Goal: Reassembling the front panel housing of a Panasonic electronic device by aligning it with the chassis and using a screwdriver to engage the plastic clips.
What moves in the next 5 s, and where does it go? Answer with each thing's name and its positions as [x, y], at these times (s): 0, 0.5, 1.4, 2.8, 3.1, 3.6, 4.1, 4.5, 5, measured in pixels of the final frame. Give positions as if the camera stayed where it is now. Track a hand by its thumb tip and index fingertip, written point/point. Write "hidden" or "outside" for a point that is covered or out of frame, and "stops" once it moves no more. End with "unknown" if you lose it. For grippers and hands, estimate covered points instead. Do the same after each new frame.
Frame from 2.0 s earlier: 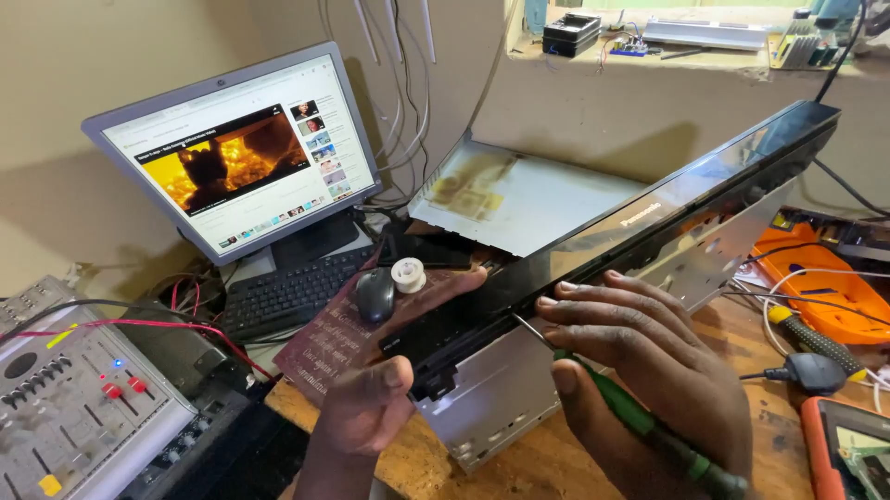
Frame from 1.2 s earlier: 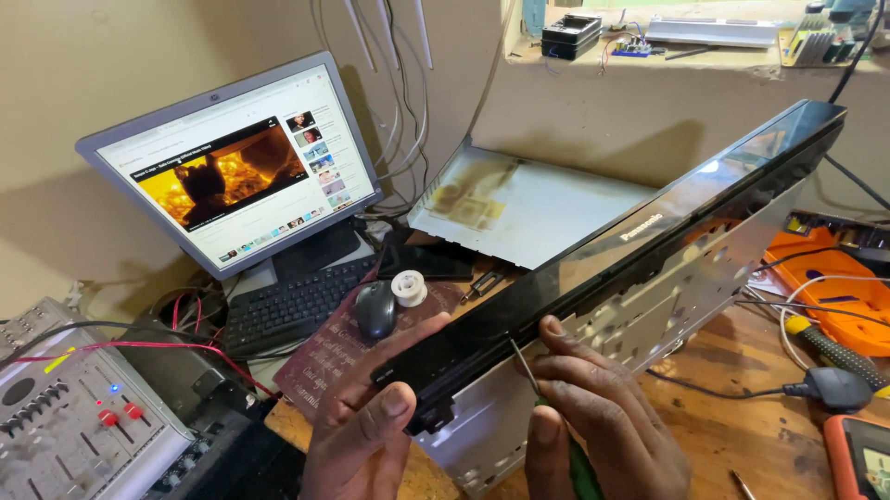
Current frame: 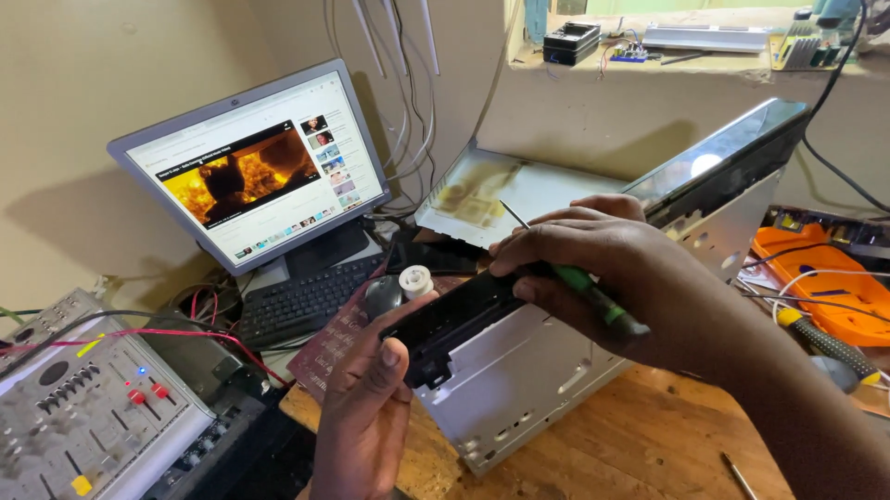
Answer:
Panasonic player with black front panel and metal chassis: [605, 278] [601, 280] [603, 281] [613, 289] [618, 279] [619, 269] [617, 262] [656, 269] [668, 265]
green-handled precision screwdriver: [581, 283] [563, 303] [551, 298] [582, 389] [565, 389] [589, 375] [573, 390] [686, 289] [645, 296]
left hand: [395, 339]/[423, 296] [443, 339]/[427, 299] [431, 345]/[426, 289] [468, 307]/[478, 274] [469, 305]/[477, 271] [473, 307]/[475, 272] [472, 312]/[473, 297] [498, 332]/[491, 316] [499, 328]/[493, 309]
right hand: [518, 287]/[493, 278] [537, 285]/[502, 274] [507, 318]/[489, 276] [523, 354]/[531, 325] [519, 342]/[516, 327] [525, 328]/[522, 327] [531, 331]/[526, 340] [621, 245]/[603, 198] [571, 282]/[553, 263]

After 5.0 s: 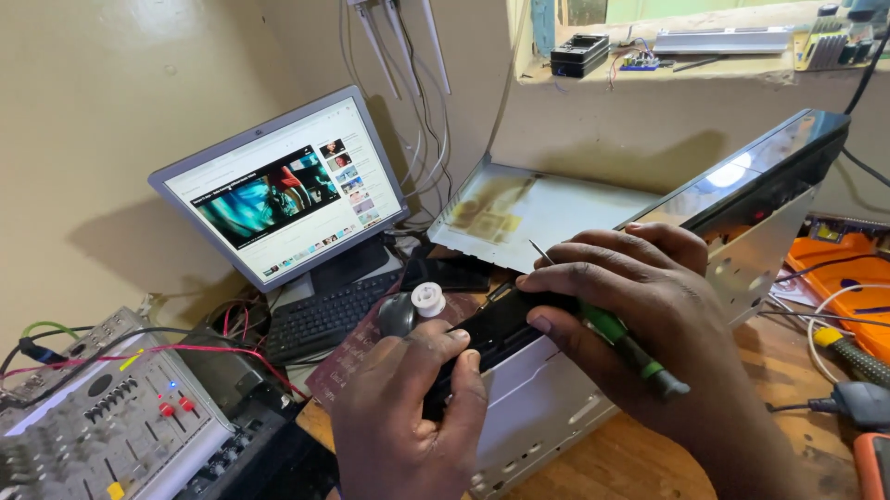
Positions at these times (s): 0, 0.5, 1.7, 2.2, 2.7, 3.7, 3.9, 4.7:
Panasonic player with black front panel and metal chassis: [637, 294] [623, 297] [632, 305] [633, 305] [616, 314] [597, 306] [600, 309] [584, 309]
green-handled precision screwdriver: [609, 328] [610, 327] [606, 328] [601, 331] [715, 395] [553, 416] [561, 419] [562, 438]
left hand: [470, 356]/[464, 337] [409, 403]/[402, 356] [460, 367]/[458, 327] [457, 368]/[468, 339] [456, 371]/[466, 339] [449, 356]/[455, 323] [455, 365]/[461, 331] [447, 356]/[459, 331]
right hand: [532, 313]/[519, 292] [539, 311]/[519, 288] [536, 309]/[522, 287] [530, 311]/[522, 287] [594, 339]/[580, 320] [482, 375]/[492, 365] [497, 373]/[503, 368] [510, 382]/[507, 381]

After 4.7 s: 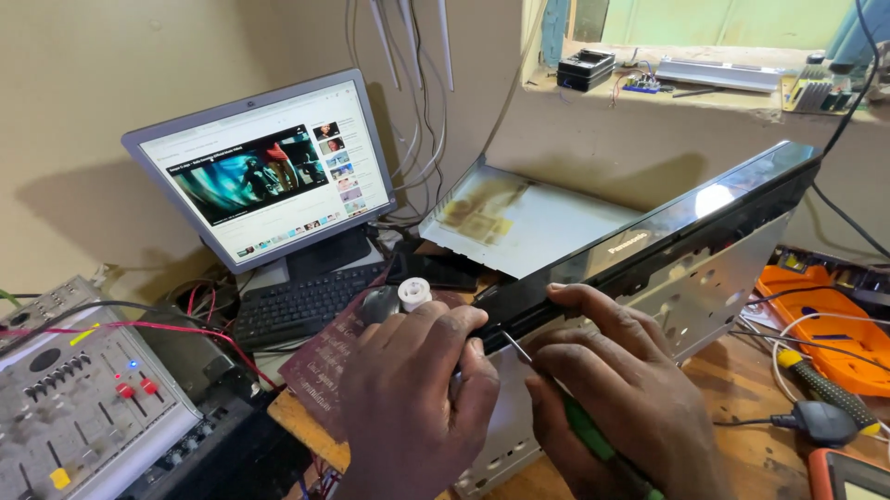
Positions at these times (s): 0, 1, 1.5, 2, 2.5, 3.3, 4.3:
green-handled precision screwdriver: [587, 429] [640, 400] [730, 377] [559, 343] [539, 364] [598, 337] [588, 417]
left hand: [471, 343]/[484, 319] [486, 364]/[476, 332] [492, 369]/[480, 329] [485, 373]/[478, 331] [477, 381]/[486, 330] [485, 368]/[479, 328] [477, 364]/[475, 315]
right hand: [536, 373]/[531, 371] [570, 365]/[543, 362] [643, 313]/[611, 249] [514, 330]/[484, 302] [513, 339]/[485, 303] [532, 309]/[520, 304] [526, 363]/[524, 356]

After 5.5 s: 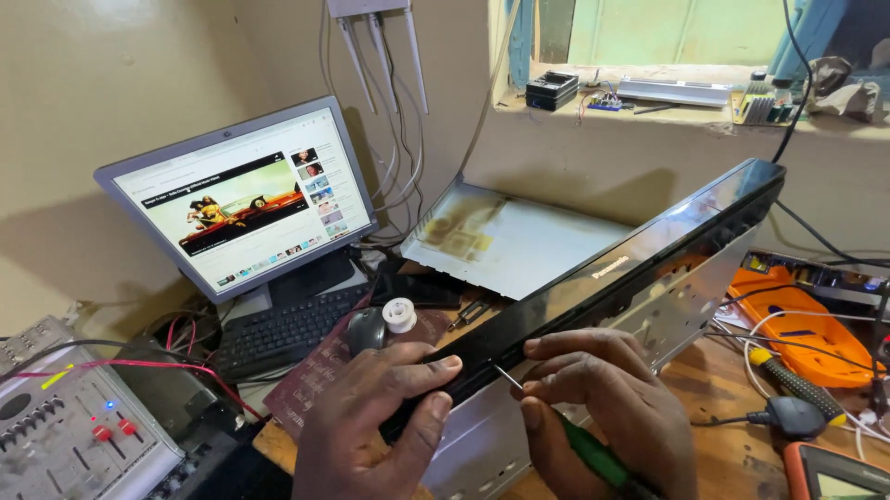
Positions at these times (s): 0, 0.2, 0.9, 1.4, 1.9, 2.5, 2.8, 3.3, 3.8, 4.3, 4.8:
Panasonic player with black front panel and metal chassis: [595, 322] [601, 325] [603, 333] [604, 332] [613, 334] [618, 336] [619, 337] [614, 328] [610, 324] [605, 321] [604, 315]
green-handled precision screwdriver: [590, 449] [607, 448] [627, 445] [619, 439] [620, 445] [628, 446] [625, 446] [575, 460] [567, 455] [595, 438] [601, 433]
left hand: [442, 393]/[455, 364] [419, 403]/[409, 358] [376, 427]/[395, 364] [364, 420]/[392, 360] [470, 382]/[463, 347] [485, 371]/[472, 368] [490, 373]/[475, 356] [486, 372]/[473, 331] [480, 371]/[473, 335] [482, 378]/[468, 317] [465, 365]/[482, 330]
right hand: [528, 389]/[535, 406] [531, 386]/[541, 404] [539, 391]/[545, 399] [534, 389]/[536, 397] [535, 395]/[537, 403] [542, 397]/[538, 401] [542, 404]/[534, 399] [519, 405]/[526, 417] [520, 401]/[532, 416] [527, 390]/[530, 390] [532, 385]/[528, 386]

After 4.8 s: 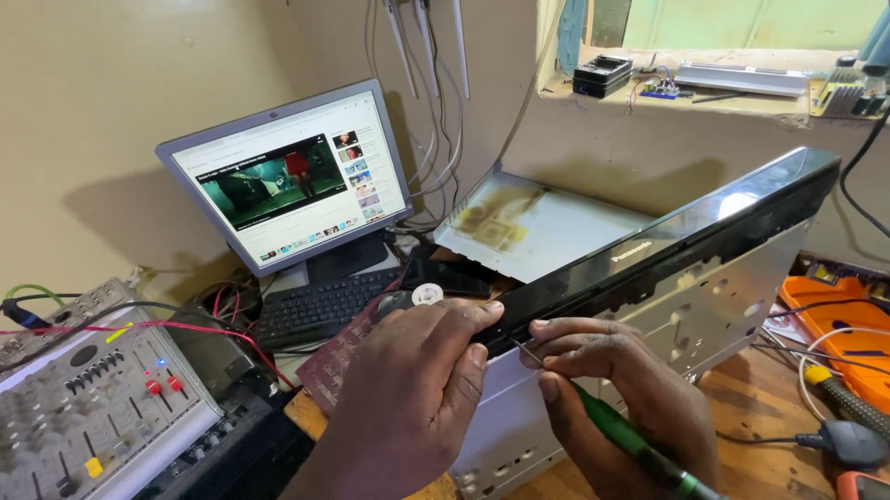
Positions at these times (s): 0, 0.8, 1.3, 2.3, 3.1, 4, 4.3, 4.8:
green-handled precision screwdriver: [615, 428] [625, 432] [610, 436] [605, 434] [608, 442] [571, 447] [594, 429] [699, 424]
left hand: [481, 348]/[501, 316] [482, 355]/[487, 329] [484, 355]/[489, 329] [467, 390]/[487, 351] [470, 388]/[489, 356] [490, 387]/[487, 344] [491, 386]/[492, 348] [503, 387]/[503, 353]
right hand: [546, 373]/[543, 374] [549, 377]/[545, 373] [542, 385]/[544, 375] [535, 384]/[548, 394] [540, 391]/[552, 396] [525, 396]/[536, 402] [543, 392]/[539, 393] [597, 386]/[588, 375]

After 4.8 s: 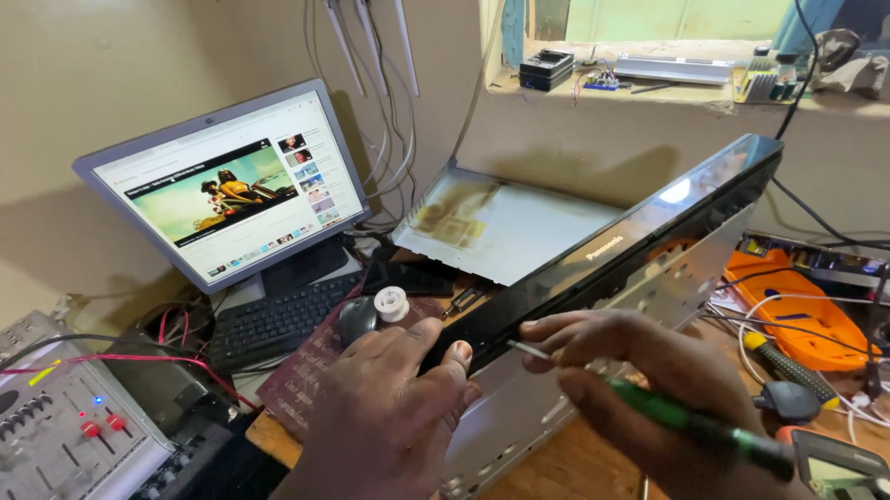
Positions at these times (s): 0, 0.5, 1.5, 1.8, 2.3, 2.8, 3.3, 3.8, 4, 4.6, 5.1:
Panasonic player with black front panel and metal chassis: [595, 303] [584, 323] [580, 328] [569, 327] [578, 332] [568, 336] [617, 340] [592, 320] [593, 315] [598, 308] [591, 295]
green-handled precision screwdriver: [656, 408] [547, 360] [532, 398] [546, 400] [553, 400] [548, 395] [725, 439] [574, 450] [558, 447] [568, 433] [575, 406]
left hand: [469, 389]/[466, 355] [467, 381]/[461, 350] [430, 386]/[412, 344] [403, 414]/[409, 343] [381, 424]/[394, 357] [365, 430]/[374, 383] [479, 419]/[479, 326] [457, 365]/[443, 306] [454, 359]/[444, 309] [474, 349]/[464, 300] [473, 352]/[471, 299]
right hand: [559, 381]/[550, 369] [489, 351]/[457, 335] [497, 343]/[481, 344] [498, 343]/[475, 352] [494, 350]/[460, 349] [509, 351]/[457, 347] [650, 379]/[616, 333] [513, 404]/[528, 394] [499, 391]/[512, 387] [512, 383]/[520, 384] [517, 365]/[521, 369]

